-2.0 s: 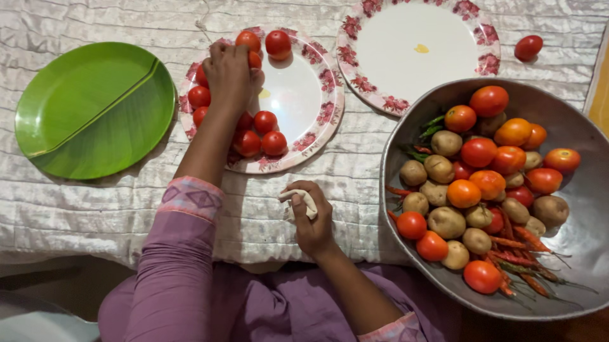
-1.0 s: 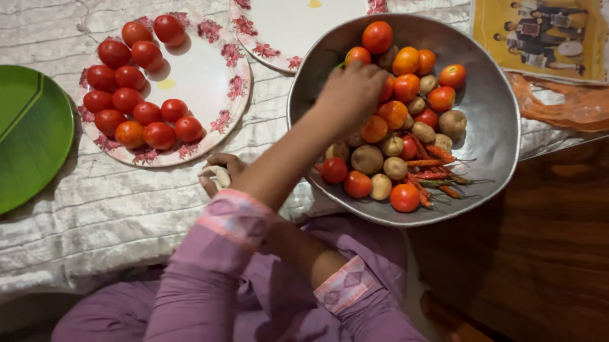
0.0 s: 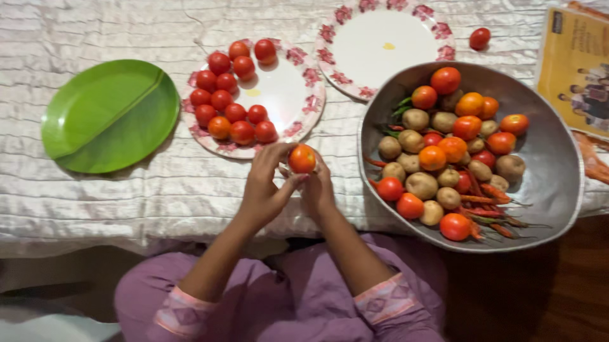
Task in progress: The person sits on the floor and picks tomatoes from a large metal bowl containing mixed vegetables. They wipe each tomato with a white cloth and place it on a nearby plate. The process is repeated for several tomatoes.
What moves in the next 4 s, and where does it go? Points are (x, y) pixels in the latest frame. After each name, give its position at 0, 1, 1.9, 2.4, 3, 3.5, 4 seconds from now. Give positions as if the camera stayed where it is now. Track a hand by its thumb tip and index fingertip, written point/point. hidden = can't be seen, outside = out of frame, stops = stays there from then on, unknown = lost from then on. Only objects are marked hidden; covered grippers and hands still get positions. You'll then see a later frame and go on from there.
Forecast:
orange-red tomato: (303, 159) (259, 180) (264, 185) (269, 192) (276, 186) (273, 193) (284, 190)
small white cloth: (297, 177) (280, 194) (288, 188) (294, 191) (301, 183) (299, 186) (309, 180)
left hand: (305, 176)/(296, 144) (275, 189)/(282, 177) (272, 193)/(285, 180) (283, 204)/(290, 186) (286, 199)/(291, 186) (282, 203)/(284, 180) (287, 202)/(281, 185)
right hand: (303, 158)/(297, 145) (271, 190)/(269, 173) (280, 186)/(274, 174) (284, 186)/(276, 183) (291, 175)/(284, 175) (295, 183)/(279, 184) (305, 173)/(289, 178)

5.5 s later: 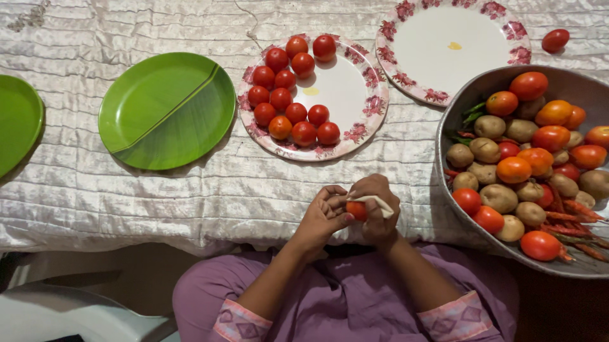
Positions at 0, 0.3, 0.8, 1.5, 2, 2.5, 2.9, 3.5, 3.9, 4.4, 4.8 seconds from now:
orange-red tomato: (356, 209) (360, 207) (351, 207) (359, 204) (359, 204) (345, 190) (346, 191) (342, 188) (351, 197) (346, 192) (337, 185)
small white cloth: (378, 203) (380, 195) (370, 210) (381, 196) (380, 190) (354, 201) (355, 205) (352, 202) (345, 179) (348, 189) (350, 197)
left hand: (352, 216)/(346, 192) (351, 217)/(347, 190) (349, 217)/(344, 192) (352, 214)/(347, 190) (351, 215)/(344, 187) (342, 205)/(326, 180) (338, 205)/(330, 179) (334, 203)/(327, 180) (348, 214)/(334, 187) (346, 209)/(329, 185) (332, 203)/(324, 180)
right hand: (369, 199)/(354, 194) (379, 191)/(359, 193) (357, 202)/(351, 195) (374, 193)/(360, 190) (377, 185)/(358, 184) (367, 174)/(340, 173) (361, 177)/(337, 172) (363, 174)/(332, 171) (366, 172)/(339, 169) (333, 197)/(337, 174) (345, 201)/(336, 169)

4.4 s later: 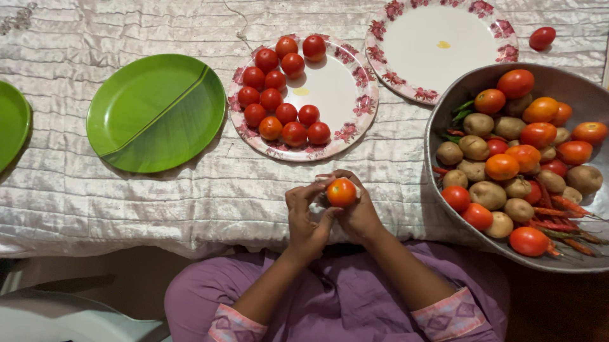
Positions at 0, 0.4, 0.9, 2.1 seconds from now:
small white cloth: (343, 189) (345, 197) (348, 204) (350, 190)
left hand: (341, 210)/(323, 186) (327, 204)/(318, 180) (334, 208)/(322, 184) (333, 210)/(328, 180)
right hand: (327, 198)/(332, 175) (339, 201)/(330, 169) (343, 184)/(332, 170) (328, 196)/(327, 169)

